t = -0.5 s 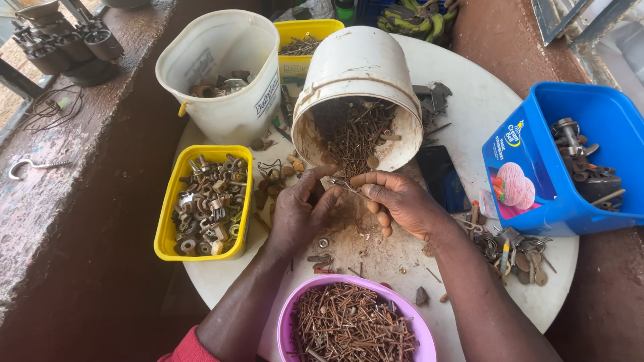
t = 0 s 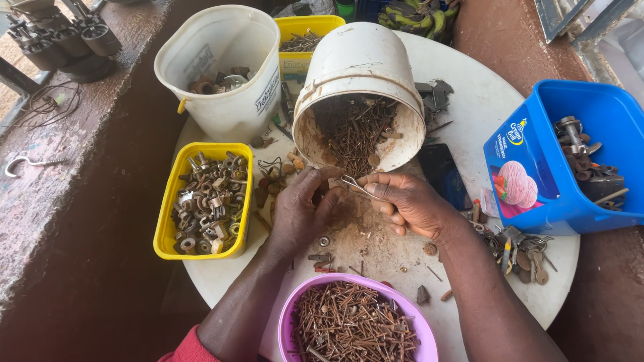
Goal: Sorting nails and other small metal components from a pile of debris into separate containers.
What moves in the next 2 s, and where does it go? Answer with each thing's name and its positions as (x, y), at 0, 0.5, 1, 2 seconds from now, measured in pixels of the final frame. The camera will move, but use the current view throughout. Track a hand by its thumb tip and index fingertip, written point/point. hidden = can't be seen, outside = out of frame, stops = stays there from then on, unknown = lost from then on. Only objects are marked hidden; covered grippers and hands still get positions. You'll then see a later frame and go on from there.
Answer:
small silver nail clipper: (361, 188) (366, 187) (357, 184) (344, 184)
right hand: (370, 189)/(358, 186) (372, 187)/(360, 183) (374, 181)/(359, 171) (366, 181)/(352, 173)

